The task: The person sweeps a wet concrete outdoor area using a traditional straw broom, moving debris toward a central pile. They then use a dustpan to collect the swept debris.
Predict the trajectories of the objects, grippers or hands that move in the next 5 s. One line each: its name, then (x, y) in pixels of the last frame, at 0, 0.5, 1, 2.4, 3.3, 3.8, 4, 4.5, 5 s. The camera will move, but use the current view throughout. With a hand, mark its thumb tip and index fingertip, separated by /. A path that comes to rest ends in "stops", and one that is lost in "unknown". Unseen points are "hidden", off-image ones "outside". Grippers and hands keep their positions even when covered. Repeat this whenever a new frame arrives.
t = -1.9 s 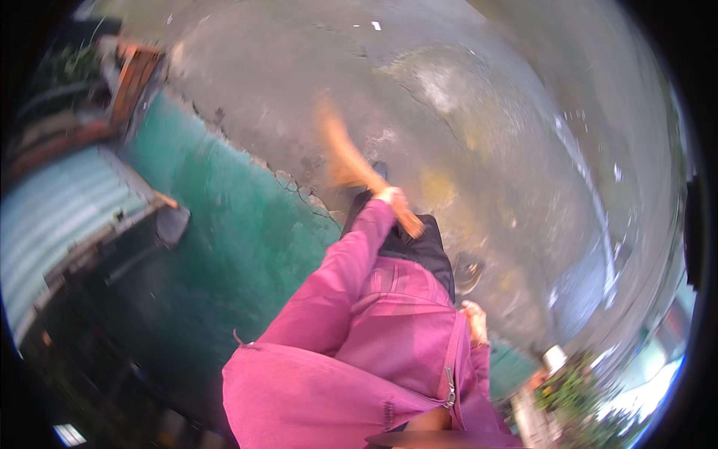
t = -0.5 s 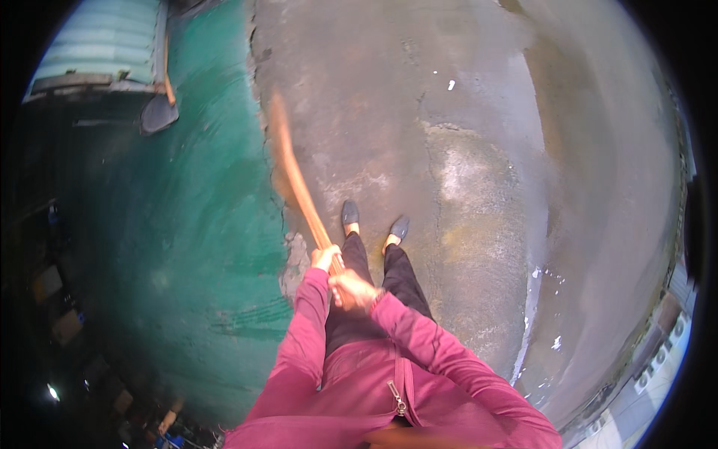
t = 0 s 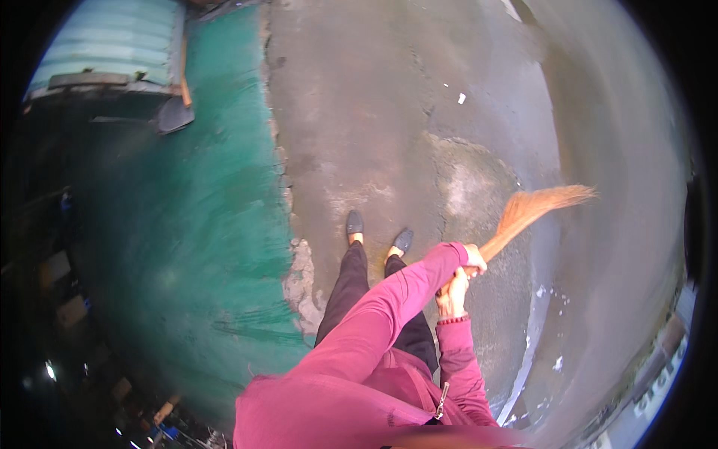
straw broom: (510, 224) (306, 172) (479, 98) (358, 15) (281, 11) outside outside outside outside
left hand: (482, 273)/(477, 271) (348, 200)/(348, 204) (474, 142)/(469, 142) (396, 50)/(395, 53) (333, 25)/(335, 27) outside outside outside outside
right hand: (456, 264)/(455, 265) (345, 230)/(352, 231) (447, 128)/(447, 130) (392, 43)/(393, 46) (335, 6)/(337, 7) outside outside outside outside

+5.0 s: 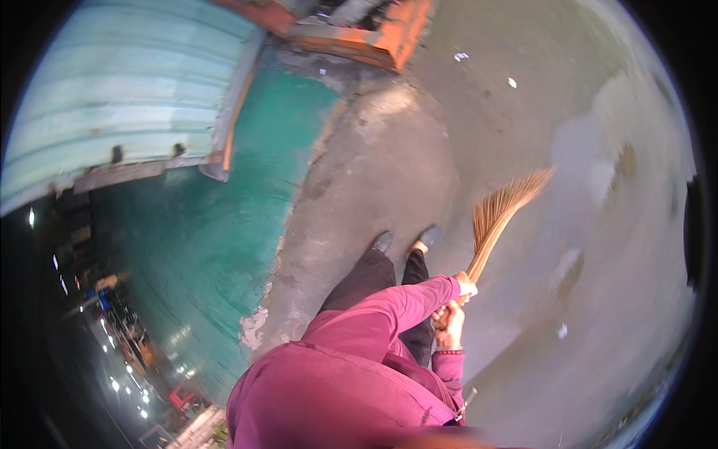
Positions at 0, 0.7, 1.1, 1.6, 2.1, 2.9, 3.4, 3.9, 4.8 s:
straw broom: (491, 232) (253, 147) (366, 111) (288, 112) (448, 109) (477, 83) (536, 140) (477, 22) (462, 18)
left hand: (473, 294)/(469, 293) (298, 156)/(298, 158) (386, 165)/(386, 169) (313, 171)/(313, 175) (445, 166)/(441, 168) (448, 126)/(443, 128) (505, 173)/(501, 172) (463, 59)/(461, 59) (472, 54)/(470, 56)
right hand: (451, 297)/(449, 301) (289, 171)/(292, 171) (351, 159)/(350, 160) (282, 187)/(284, 188) (423, 163)/(423, 166) (418, 127)/(419, 127) (491, 154)/(490, 155) (450, 50)/(449, 52) (463, 45)/(462, 47)

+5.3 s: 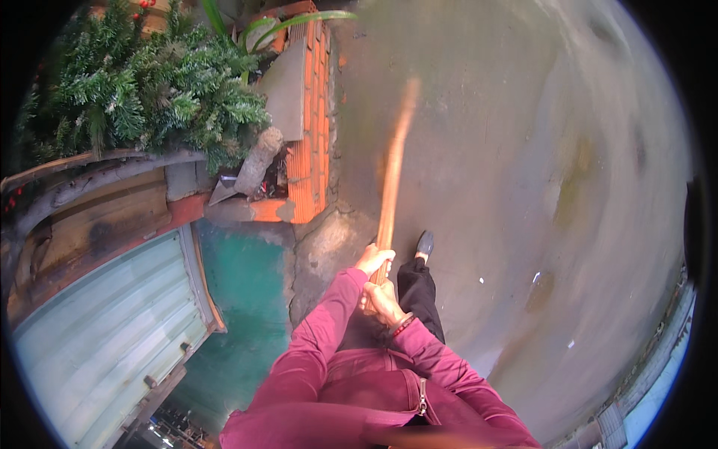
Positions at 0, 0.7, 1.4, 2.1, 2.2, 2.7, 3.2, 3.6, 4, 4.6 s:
straw broom: (392, 185) (451, 121) (408, 73) (377, 73) (363, 63) (387, 44) (382, 36) (396, 40) (408, 39) (473, 59)
left hand: (394, 253)/(391, 258) (457, 190)/(452, 192) (430, 124)/(426, 129) (383, 135)/(380, 140) (384, 113)/(381, 118) (392, 94)/(388, 96) (383, 82)/(379, 86) (385, 80)/(381, 85) (420, 89)/(418, 92) (435, 100)/(430, 99)
right hand: (365, 281)/(364, 281) (439, 221)/(437, 220) (416, 141)/(417, 143) (357, 157)/(356, 158) (366, 138)/(365, 141) (367, 107)/(367, 107) (356, 94)/(356, 96) (353, 95)/(356, 95) (409, 83)/(409, 87) (401, 101)/(401, 104)

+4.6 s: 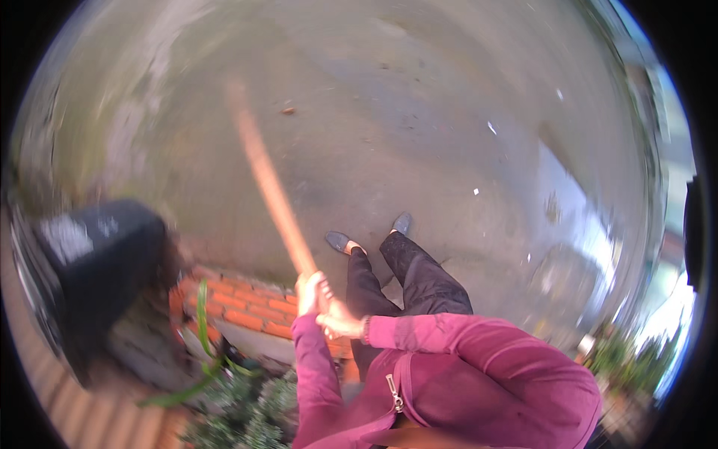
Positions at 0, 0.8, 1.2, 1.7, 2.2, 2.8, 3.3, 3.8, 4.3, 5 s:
straw broom: (275, 202) (482, 159) (431, 186) (557, 237) (489, 299) (566, 196) (515, 232) (560, 254) (530, 283) (578, 258)
left hand: (320, 275)/(318, 276) (469, 201)/(465, 204) (433, 233)/(431, 242) (520, 257)/(518, 256) (481, 314)/(478, 310) (537, 195)/(534, 192) (506, 219)/(500, 215) (539, 251)/(533, 246) (521, 268)/(519, 264) (574, 252)/(568, 249)
right hand: (320, 316)/(323, 315) (448, 213)/(446, 215) (436, 267)/(442, 271) (516, 251)/(513, 250) (499, 287)/(501, 289) (548, 186)/(548, 189) (527, 197)/(528, 199) (554, 240)/(551, 241) (545, 254)/(545, 254) (582, 240)/(581, 240)

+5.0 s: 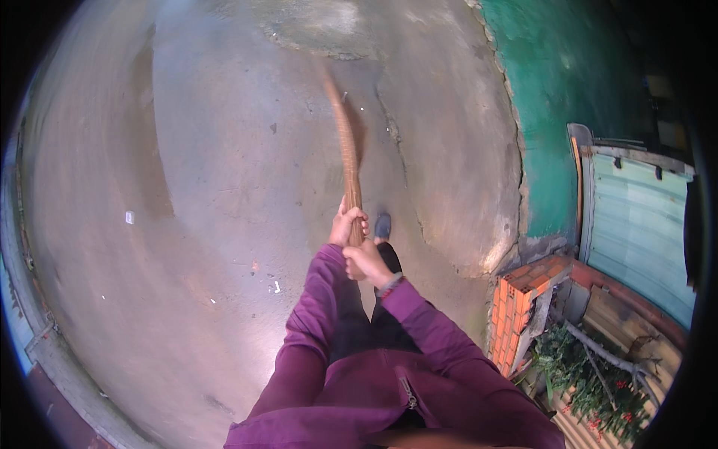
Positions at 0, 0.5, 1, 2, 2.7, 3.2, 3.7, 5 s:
straw broom: (350, 163) (320, 130) (303, 125) (457, 32) outside outside outside hidden
left hand: (362, 213)/(351, 194) (372, 185)/(344, 174) (354, 161)/(345, 160) (221, 181)/(226, 179) (202, 80)/(206, 80) outside/(228, 3) outside unknown
right hand: (346, 251)/(347, 252) (381, 225)/(381, 224) (374, 178)/(379, 181) (420, 52)/(424, 54) outside outside outside unknown

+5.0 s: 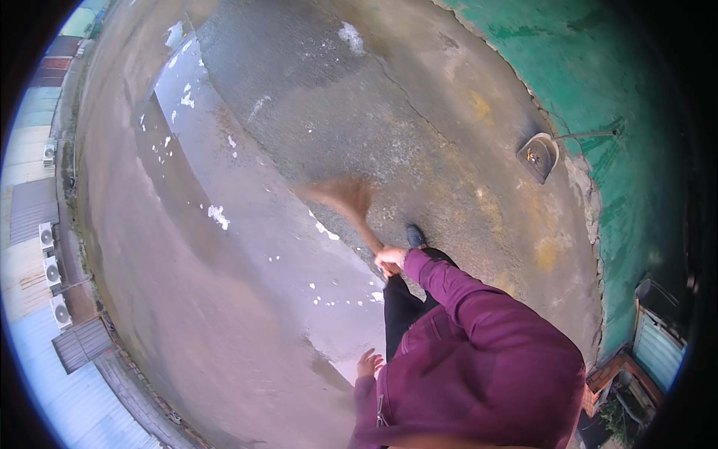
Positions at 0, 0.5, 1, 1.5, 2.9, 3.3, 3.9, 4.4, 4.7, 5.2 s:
straw broom: (353, 211) (299, 107) (357, 41) (202, 72) outside outside (212, 8) outside outside outside
left hand: (373, 356)/(372, 349) (273, 283)/(274, 278) (275, 256)/(277, 247) (211, 165)/(215, 163) (197, 49)/(201, 48) (183, 69)/(187, 71) (171, 78)/(175, 78) (177, 60)/(180, 62) (174, 36)/(177, 38) (174, 10)/(178, 14)
right hand: (378, 266)/(381, 266) (363, 158)/(373, 159) (349, 52)/(350, 53) (226, 74)/(230, 74) outside outside (203, 25)/(205, 26) outside outside outside

